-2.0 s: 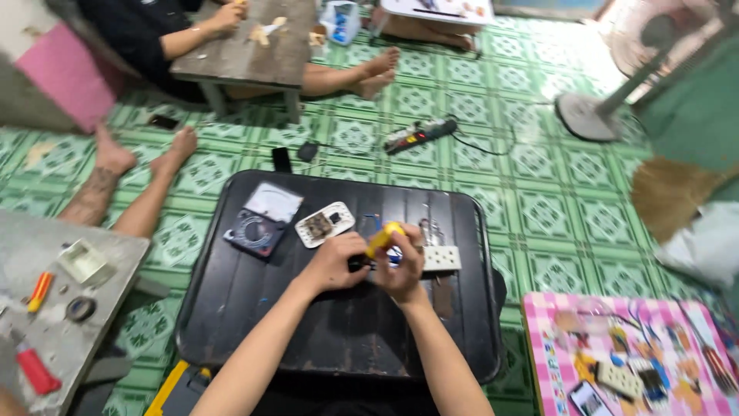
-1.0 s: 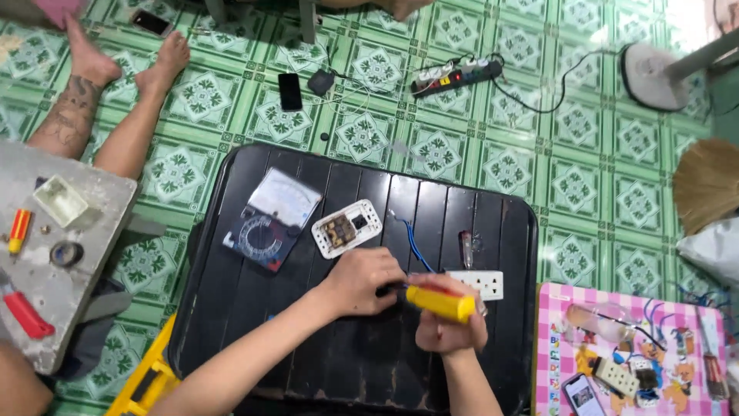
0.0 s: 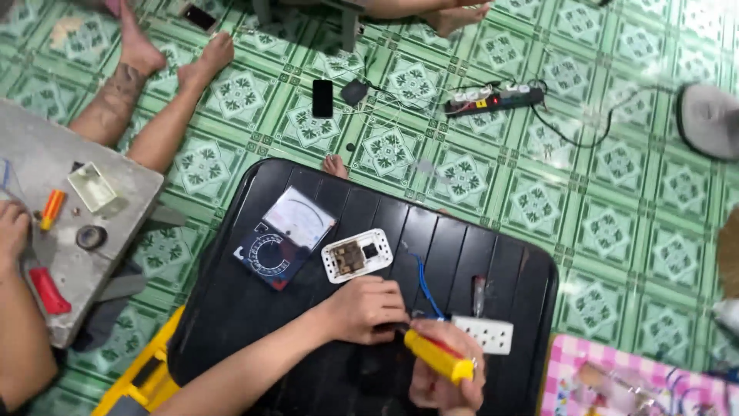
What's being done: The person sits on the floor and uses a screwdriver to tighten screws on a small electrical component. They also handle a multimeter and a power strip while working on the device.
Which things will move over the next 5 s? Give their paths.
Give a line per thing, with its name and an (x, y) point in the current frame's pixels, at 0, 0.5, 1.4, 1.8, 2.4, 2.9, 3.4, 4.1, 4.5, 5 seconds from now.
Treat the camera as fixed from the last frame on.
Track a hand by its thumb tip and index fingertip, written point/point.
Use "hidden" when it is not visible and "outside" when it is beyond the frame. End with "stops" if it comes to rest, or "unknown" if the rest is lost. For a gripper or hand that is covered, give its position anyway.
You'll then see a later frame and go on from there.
yellow and red screwdriver: (435, 355) (427, 357) (424, 338) (424, 340) (415, 365) (414, 347) (428, 328) (422, 328) (415, 344) (421, 340)
left hand: (401, 330)/(406, 320) (398, 329)/(398, 321) (394, 330)/(398, 322) (392, 330)/(400, 320) (393, 328)/(399, 319) (394, 330)/(399, 319) (398, 339)/(389, 325) stops
right hand: (425, 356)/(421, 329) (393, 361)/(439, 370) (396, 345)/(426, 325) (399, 346)/(420, 321) (391, 366)/(401, 343) (393, 358)/(405, 333) (400, 340)/(393, 325) (398, 342)/(398, 335) (383, 353)/(392, 333) (391, 348)/(405, 314)

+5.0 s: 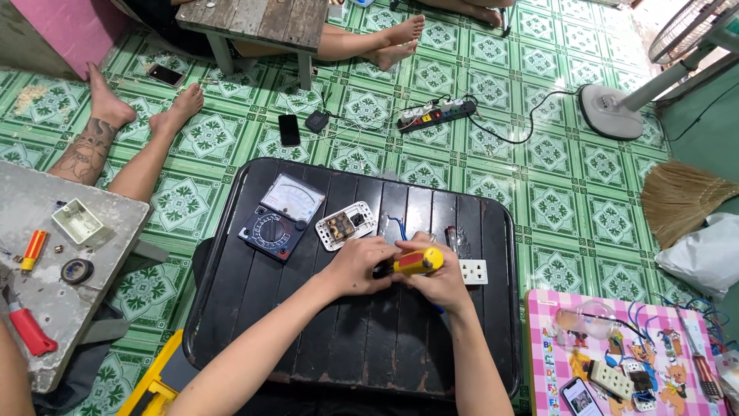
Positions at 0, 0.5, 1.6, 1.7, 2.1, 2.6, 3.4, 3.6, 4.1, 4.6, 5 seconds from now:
yellow and red screwdriver: (415, 262) (418, 256) (413, 258) (409, 259) (411, 267) (416, 259) (412, 257) (407, 261) (409, 260) (483, 238) (408, 253)
left hand: (395, 277)/(386, 266) (391, 272)/(388, 265) (391, 276)/(388, 265) (391, 277)/(386, 264) (391, 277)/(387, 265) (399, 276)/(392, 265) (388, 277)/(395, 262) (387, 280)/(393, 262) (391, 281)/(388, 266) (384, 284)/(399, 255) (370, 279)/(375, 260)
right hand: (391, 278)/(398, 243) (394, 274)/(407, 248) (390, 274)/(395, 251) (396, 274)/(393, 255) (388, 279)/(388, 256) (392, 277)/(401, 255) (387, 268)/(411, 255) (385, 274)/(403, 253) (391, 271)/(393, 258) (460, 246)/(469, 228) (418, 268)/(421, 255)

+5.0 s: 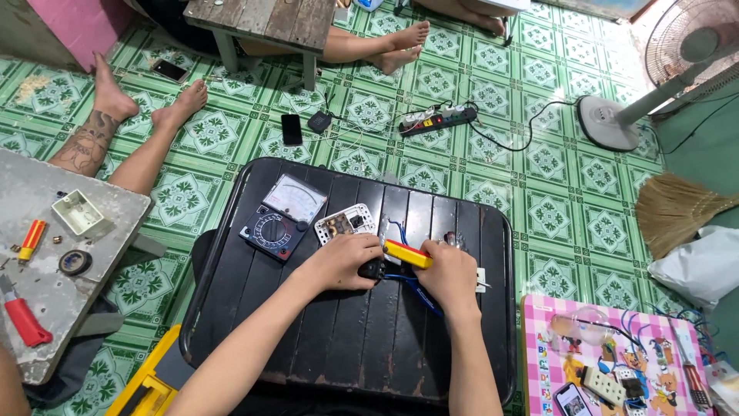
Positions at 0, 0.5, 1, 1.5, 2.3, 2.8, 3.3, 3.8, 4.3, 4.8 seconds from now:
yellow and red screwdriver: (410, 254) (411, 254) (398, 268) (379, 314) (372, 304) stops
white socket with blue wires: (479, 280) (479, 280) (479, 280) (479, 280) (476, 293) (464, 293) (479, 299) (481, 288) (475, 285) (469, 284)
left hand: (371, 279)/(377, 260) (378, 289)/(375, 261) (390, 250)/(400, 238) (383, 249)/(390, 243) (387, 249)/(389, 242) (380, 244)/(384, 248) (388, 252)/(389, 247) (384, 248)/(388, 240) (386, 247)/(395, 233) (386, 251)/(391, 239)
right hand: (419, 269)/(422, 257) (410, 267)/(419, 245) (406, 275)/(406, 262) (379, 336)/(378, 314) (388, 258)/(394, 256) (390, 254)/(391, 254) (388, 256)/(388, 254) (389, 255)/(387, 254) (391, 255)/(391, 253) (390, 255)/(392, 259)

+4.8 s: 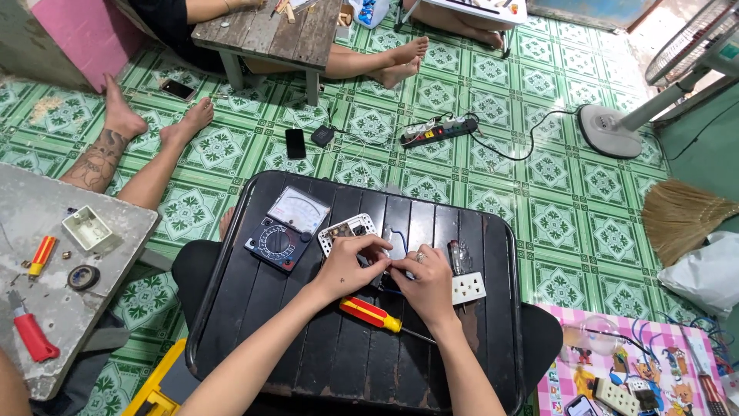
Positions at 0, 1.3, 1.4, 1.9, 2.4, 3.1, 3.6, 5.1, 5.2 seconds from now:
small black electrical component: (385, 280) (385, 276) (385, 276) (384, 278) (377, 273) (383, 276) (391, 278) (380, 262) (379, 262)
left hand: (388, 260)/(392, 248) (388, 261)/(397, 231) (387, 259)/(399, 234) (390, 263)/(398, 261) (375, 292)/(388, 252) (389, 260)/(388, 258) (390, 265)/(387, 266) (392, 270)/(382, 256) (391, 270)/(382, 256)

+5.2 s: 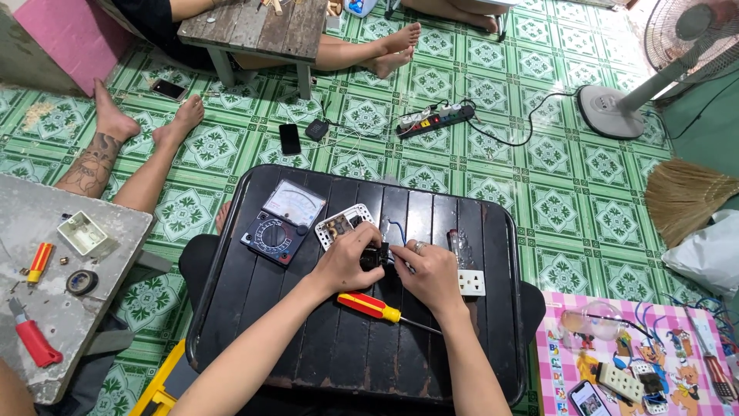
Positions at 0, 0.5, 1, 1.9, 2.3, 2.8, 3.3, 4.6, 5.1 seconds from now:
yellow and red screwdriver: (372, 307) (372, 307) (372, 307) (372, 307) (369, 309) (374, 316) (437, 243) (430, 247) (434, 241)
small black electrical component: (373, 257) (374, 258) (373, 258) (375, 272) (377, 273) (376, 269) (376, 269) (392, 275) (399, 270)
white socket with blue wires: (469, 282) (472, 286) (470, 288) (458, 293) stops
left hand: (386, 264)/(375, 250) (384, 268)/(381, 251) (379, 268)/(381, 252) (377, 282)/(394, 265) (377, 281)/(390, 268) (377, 280)/(394, 266) (381, 283)/(393, 265) (390, 295)/(402, 268) (398, 287)/(410, 260)
right hand: (400, 255)/(396, 255) (400, 256)/(395, 254) (398, 260)/(391, 255) (445, 250)/(461, 238) (380, 302)/(388, 301) (377, 335)/(368, 315) (418, 256)/(434, 236) (404, 263)/(407, 249) unknown

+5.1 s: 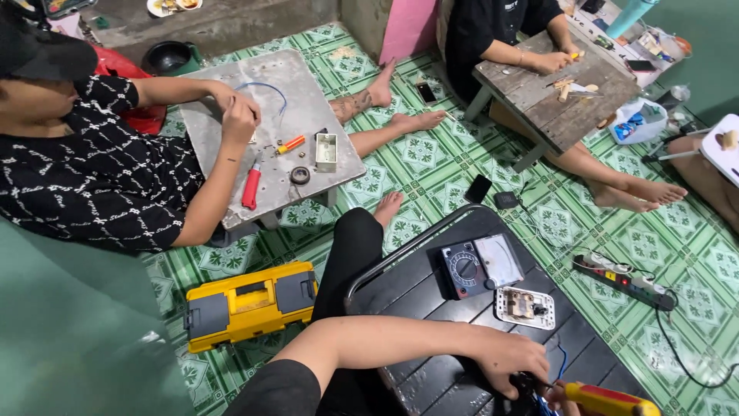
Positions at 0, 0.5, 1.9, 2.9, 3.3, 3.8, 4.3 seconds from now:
yellow and red screwdriver: (603, 403) (605, 401) (604, 409) (609, 408) (613, 415) outside (608, 404)

